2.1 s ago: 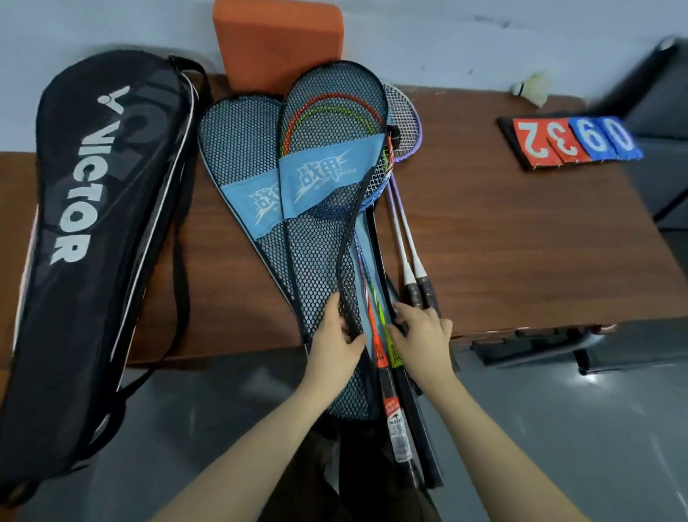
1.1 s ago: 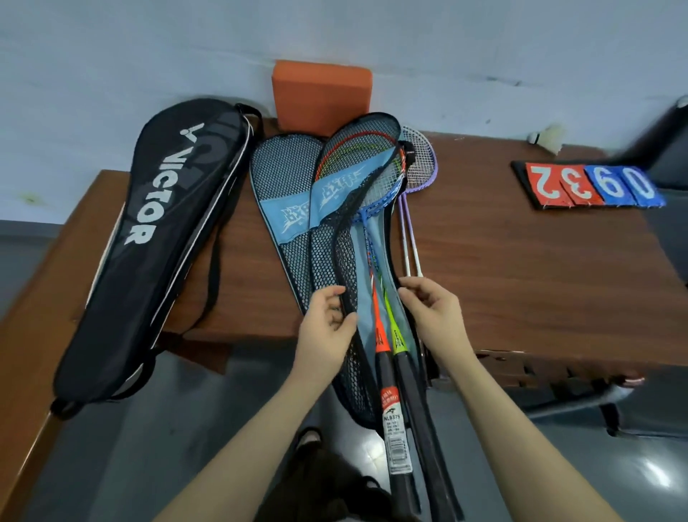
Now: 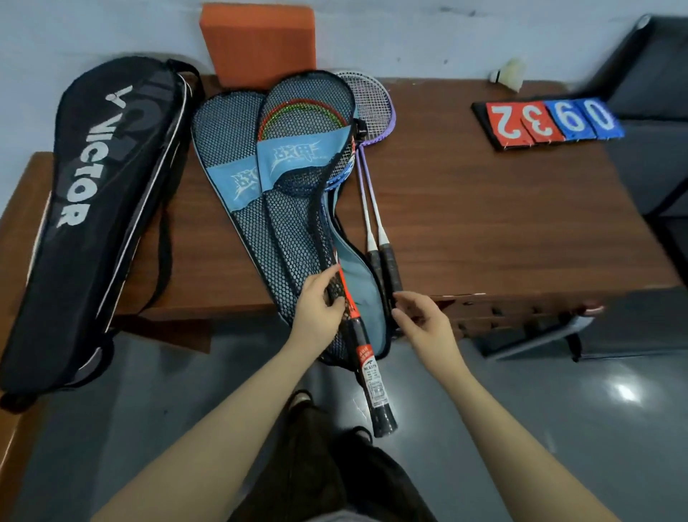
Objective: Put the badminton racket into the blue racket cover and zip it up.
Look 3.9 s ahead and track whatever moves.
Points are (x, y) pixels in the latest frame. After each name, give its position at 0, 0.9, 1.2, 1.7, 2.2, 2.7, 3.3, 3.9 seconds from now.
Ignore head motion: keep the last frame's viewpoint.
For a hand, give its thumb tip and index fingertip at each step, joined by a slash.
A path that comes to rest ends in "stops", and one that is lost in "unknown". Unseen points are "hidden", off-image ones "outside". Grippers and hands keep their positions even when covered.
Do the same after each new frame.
blue mesh racket cover: (310, 210) (300, 226) (294, 234) (273, 237) (271, 243) (268, 238) (268, 233) (291, 236)
pair of red and green rackets: (328, 231) (328, 232) (319, 224) (303, 222) (300, 224) (293, 224) (281, 219) (295, 221)
left hand: (339, 297)/(335, 262) (328, 343)/(330, 337) (322, 338)/(328, 335) (304, 327)/(309, 319) (294, 322)/(300, 311) (284, 321)/(295, 312) (324, 396)/(305, 341) (332, 374)/(292, 326)
right hand: (395, 313)/(393, 297) (383, 389)/(385, 368) (355, 355)/(368, 341) (343, 352)/(343, 338) (320, 358)/(336, 334) (327, 375)/(332, 335) (319, 357)/(334, 353) (346, 348)/(353, 351)

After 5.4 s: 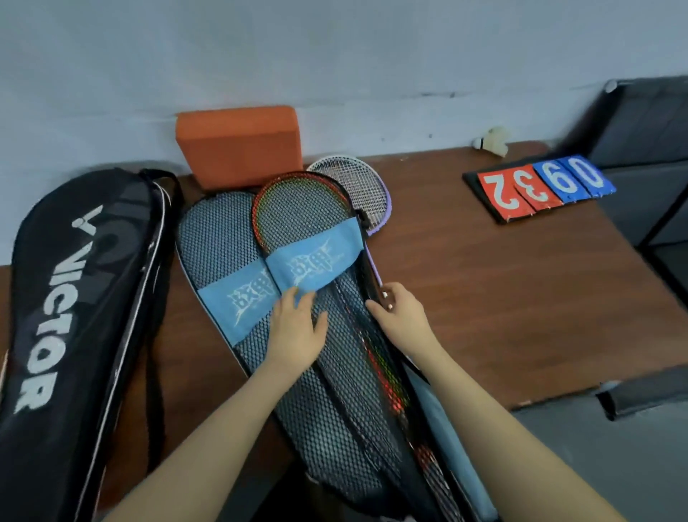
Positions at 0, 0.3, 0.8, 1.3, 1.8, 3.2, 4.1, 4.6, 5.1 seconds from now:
blue mesh racket cover: (349, 328) (340, 316) (327, 311) (331, 305) (327, 293) (309, 282) (306, 289) (308, 284) (314, 317)
pair of red and green rackets: (360, 336) (359, 330) (347, 334) (350, 325) (343, 314) (324, 299) (321, 303) (322, 306) (332, 326)
left hand: (325, 307)/(310, 287) (307, 273)/(280, 253) (295, 269)/(283, 249) (333, 217)/(342, 205) (336, 205)/(338, 206) (280, 187)/(281, 183) (304, 218)/(310, 212) (305, 207)/(309, 208) (352, 286)/(358, 282)
right hand: (368, 299)/(381, 286) (351, 265)/(365, 248) (341, 267)/(340, 249) (350, 230)/(348, 232) (345, 211)/(343, 209) (301, 191)/(298, 188) (324, 221)/(315, 218) (362, 264)/(355, 262) (374, 293)/(368, 294)

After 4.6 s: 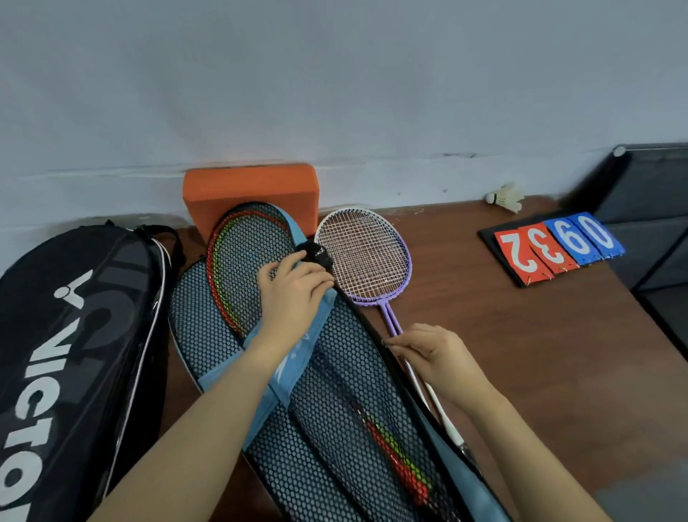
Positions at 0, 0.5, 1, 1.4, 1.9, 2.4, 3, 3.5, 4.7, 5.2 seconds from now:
blue mesh racket cover: (333, 371) (339, 408) (361, 407) (387, 428) (411, 437) (443, 439) (476, 421) (481, 420) (403, 400) (418, 415)
pair of red and green rackets: (349, 398) (359, 419) (374, 410) (395, 430) (418, 433) (442, 421) (474, 403) (479, 401) (414, 390) (430, 409)
left hand: (328, 280)/(331, 280) (378, 369)/(383, 362) (384, 344)/(385, 343) (448, 443)/(447, 433) (467, 420)/(465, 407) (529, 447)/(528, 451) (578, 432)/(580, 431) (597, 417)/(589, 421) (458, 452)/(414, 430) (454, 449)/(413, 428)
right hand: (393, 350)/(384, 347) (407, 383)/(399, 381) (478, 435)/(470, 435) (478, 455)/(469, 455) (558, 505)/(549, 509) (601, 500)/(599, 505) (639, 465)/(637, 470) (641, 472)/(627, 453) (499, 428)/(486, 391) (497, 435)/(485, 410)

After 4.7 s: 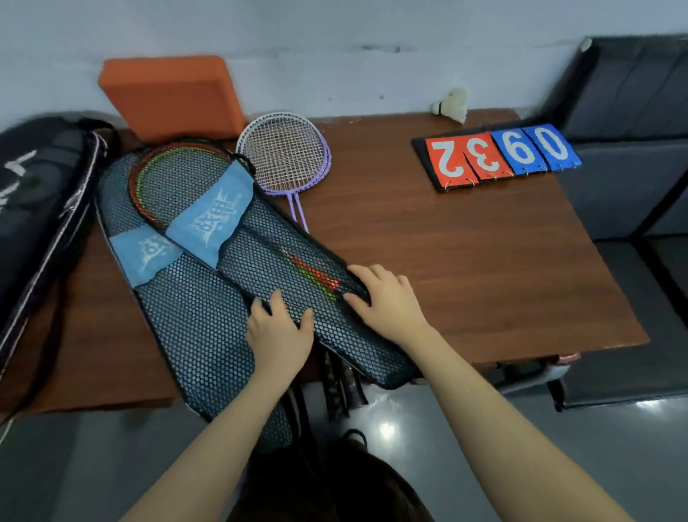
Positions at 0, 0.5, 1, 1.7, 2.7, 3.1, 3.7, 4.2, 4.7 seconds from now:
blue mesh racket cover: (263, 258) (279, 270) (263, 276) (54, 261) (34, 290) (57, 288) (28, 291) outside outside
pair of red and green rackets: (277, 253) (289, 268) (256, 266) outside outside (17, 288) outside outside outside
blue mesh racket cover: (185, 301) (185, 301) (185, 301) (185, 301) (185, 301) (185, 301) (185, 301) (208, 286) (201, 276)
left hand: (308, 308)/(274, 288) (297, 301)/(267, 282) (210, 286)/(199, 259) outside outside outside outside (173, 305)/(162, 287) (178, 272)/(165, 251)
right hand: (346, 290)/(348, 263) (336, 292)/(332, 272) (292, 289)/(288, 263) outside outside outside (77, 293)/(88, 276) (241, 279)/(255, 256) (207, 265)/(203, 235)

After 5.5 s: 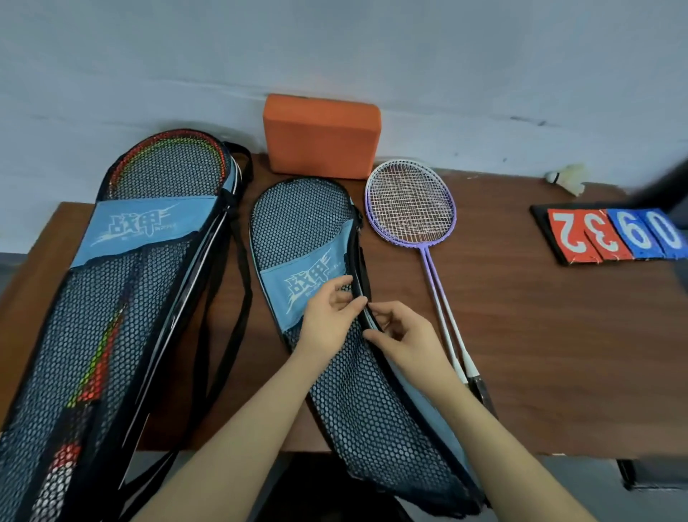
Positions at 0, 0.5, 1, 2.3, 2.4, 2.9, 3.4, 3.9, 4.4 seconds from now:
blue mesh racket cover: (349, 339) (350, 333) (323, 330) (351, 328) (352, 330) (355, 326) (358, 324) (359, 319) (357, 325)
pair of purple and white rackets: (445, 307) (445, 307) (445, 307) (449, 310) (451, 305) (450, 294) (447, 297) (451, 300) (468, 312)
left hand: (363, 297)/(352, 277) (318, 319)/(314, 288) (329, 294)/(331, 262) (371, 286)/(369, 265) (370, 287)/(369, 266) (374, 286)/(371, 267) (380, 283)/(376, 266) (376, 284)/(372, 266) (381, 283)/(379, 265)
right hand: (365, 331)/(366, 308) (400, 316)/(395, 288) (358, 314)/(353, 276) (452, 310)/(449, 305) (457, 308)/(452, 298) (452, 295)/(447, 283) (442, 291)/(445, 290) (438, 283)/(439, 260) (459, 302)/(457, 278)

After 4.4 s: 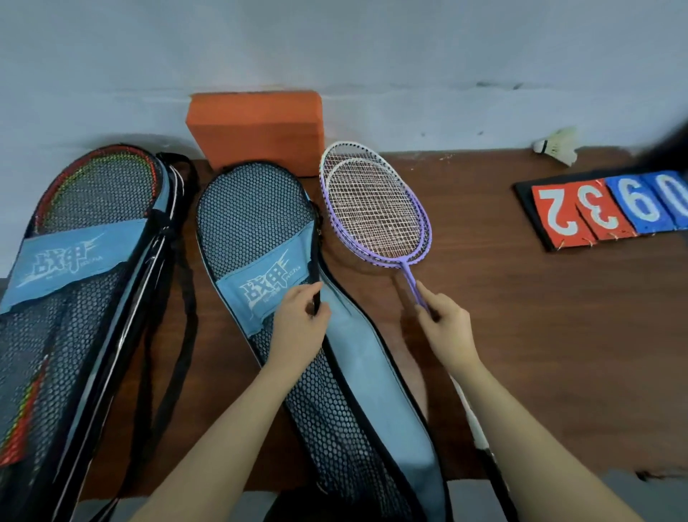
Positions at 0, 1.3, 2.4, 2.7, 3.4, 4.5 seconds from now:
blue mesh racket cover: (312, 342) (347, 318) (283, 356) (276, 358) (279, 372) (301, 415)
pair of purple and white rackets: (430, 321) (470, 380) (346, 344) (338, 342) (361, 365) (366, 430)
left hand: (324, 301)/(322, 279) (377, 297)/(366, 247) (306, 352)/(297, 305) (289, 349)/(278, 320) (415, 468)/(377, 419) (398, 498)/(404, 467)
right hand: (420, 310)/(416, 282) (453, 378)/(436, 355) (325, 333)/(313, 316) (315, 331)/(309, 313) (459, 448)/(457, 397) outside/(457, 490)

